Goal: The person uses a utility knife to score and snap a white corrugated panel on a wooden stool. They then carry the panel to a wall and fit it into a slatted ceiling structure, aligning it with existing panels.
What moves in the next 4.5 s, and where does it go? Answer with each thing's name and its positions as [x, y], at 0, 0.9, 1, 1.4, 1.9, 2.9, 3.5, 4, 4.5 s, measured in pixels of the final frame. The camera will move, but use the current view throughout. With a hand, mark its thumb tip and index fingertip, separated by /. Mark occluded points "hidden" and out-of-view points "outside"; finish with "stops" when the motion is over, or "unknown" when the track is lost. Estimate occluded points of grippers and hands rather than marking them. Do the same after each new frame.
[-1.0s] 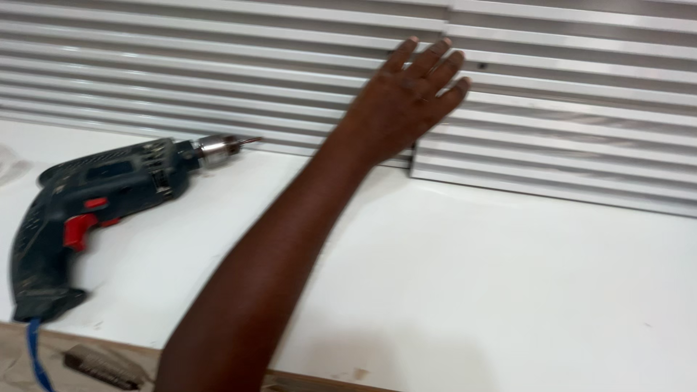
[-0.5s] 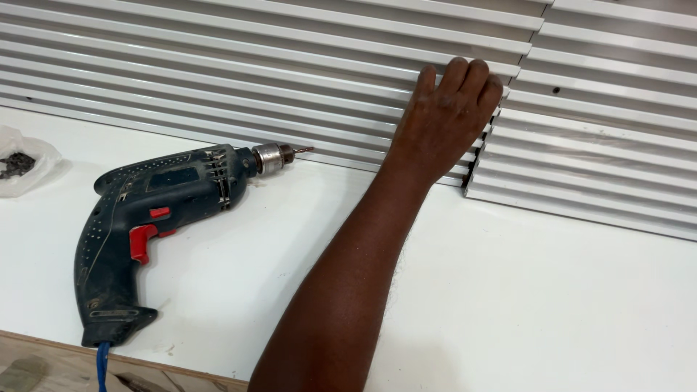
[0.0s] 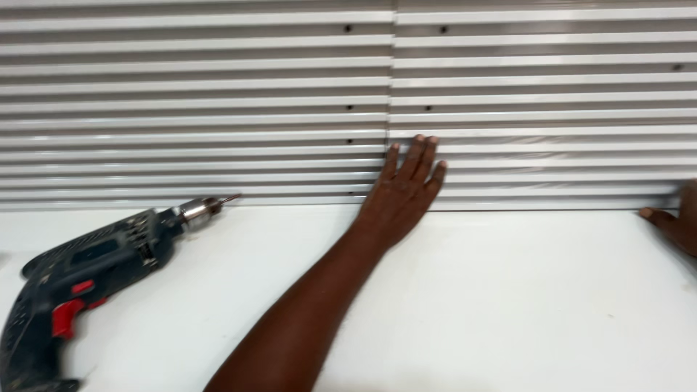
white corrugated panel strip: [577, 169] [606, 159] [609, 159] [660, 159] [606, 165] [624, 153] [634, 157] [615, 161] [617, 164]
left hand: [421, 191]/[441, 163] [463, 207]/[499, 188] [463, 207]/[498, 185] [506, 234]/[539, 189] [464, 222]/[469, 189] [631, 211]/[671, 183] [613, 204]/[673, 187] [606, 205]/[627, 151] [595, 177]/[592, 132]
right hand: [644, 219]/[678, 200] [645, 218]/[666, 183] [648, 219]/[668, 184] outside outside outside outside outside outside

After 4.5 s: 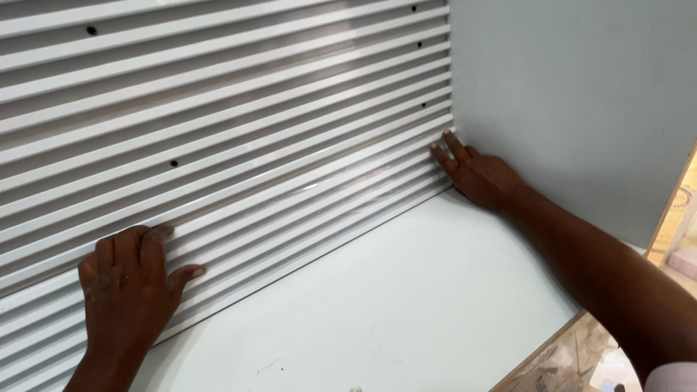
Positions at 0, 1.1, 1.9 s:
left hand: [202, 275]/[163, 236] [204, 265]/[179, 225] [202, 256]/[179, 226]
right hand: [461, 174]/[434, 144] [460, 174]/[433, 140] [395, 185]/[380, 143]

